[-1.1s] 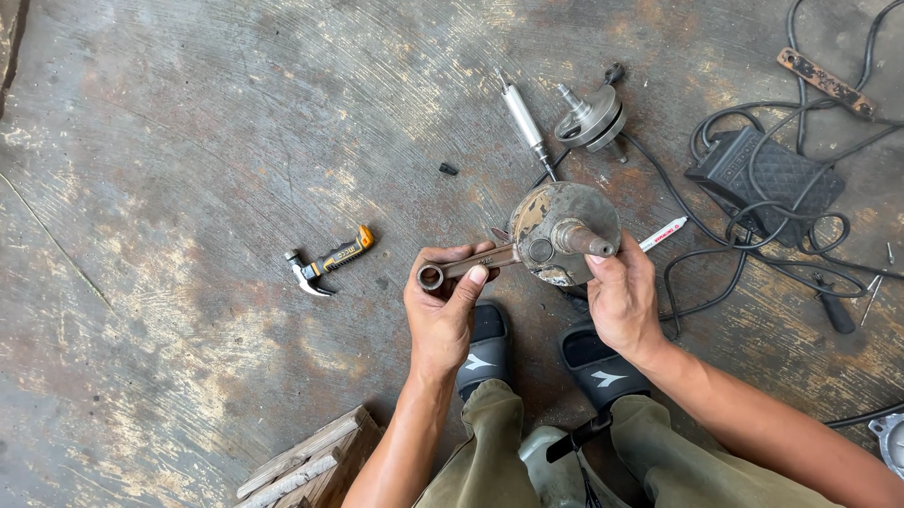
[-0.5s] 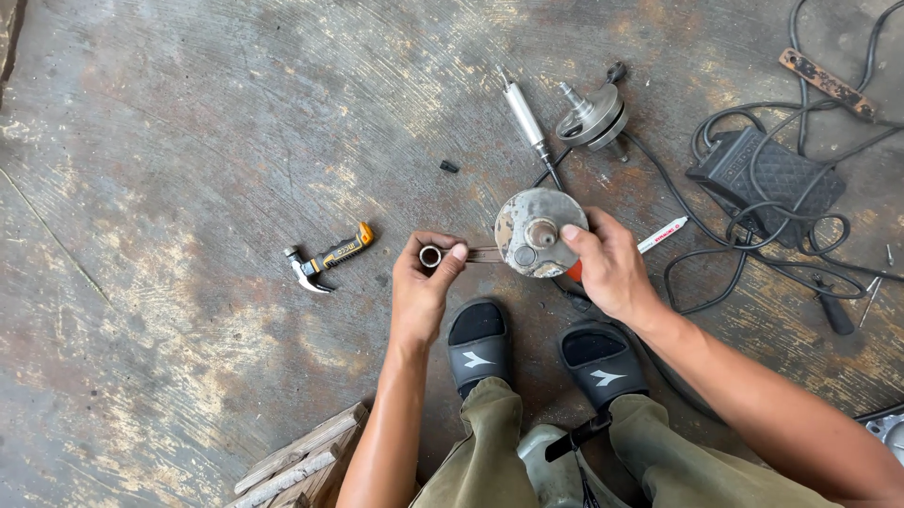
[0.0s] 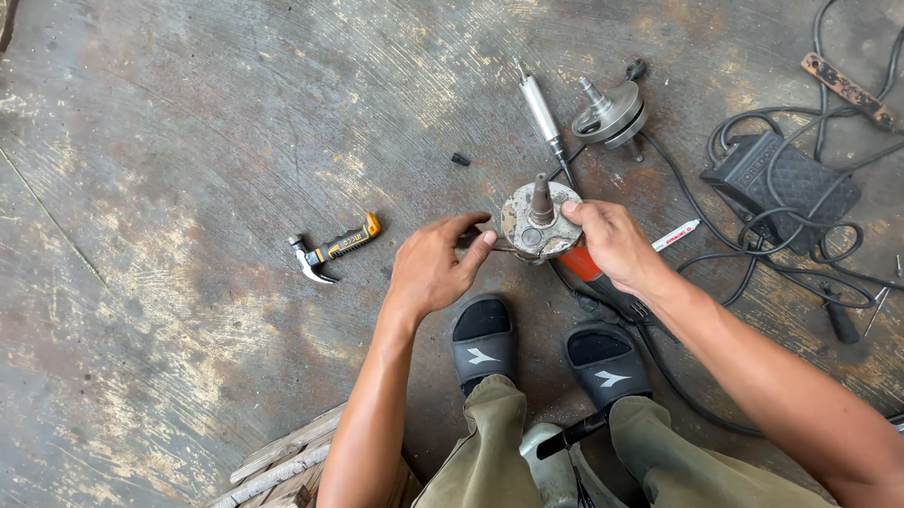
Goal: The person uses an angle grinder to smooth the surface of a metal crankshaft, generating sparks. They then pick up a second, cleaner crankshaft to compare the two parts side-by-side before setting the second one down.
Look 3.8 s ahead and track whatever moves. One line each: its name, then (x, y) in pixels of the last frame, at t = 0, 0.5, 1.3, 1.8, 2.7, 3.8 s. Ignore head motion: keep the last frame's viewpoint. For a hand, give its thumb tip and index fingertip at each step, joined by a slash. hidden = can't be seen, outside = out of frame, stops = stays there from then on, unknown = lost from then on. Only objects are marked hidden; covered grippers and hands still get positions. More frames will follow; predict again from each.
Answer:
worn metal crankshaft with rusty connecting rod: (541, 220) (493, 216) (488, 202) (528, 198) (525, 197) (506, 201)
orange and black angle grinder: (588, 268) (588, 268) (605, 244) (624, 255) (624, 249) (649, 244)
left hand: (489, 236)/(484, 221) (499, 273)/(468, 167) (484, 248)/(472, 168) (517, 245)/(519, 161) (516, 245)/(518, 163) (514, 245)/(496, 188)
right hand: (567, 200)/(561, 229) (510, 195)/(518, 213) (600, 276)/(618, 217) (618, 285)/(637, 222) (617, 283)/(636, 220) (624, 275)/(656, 219)

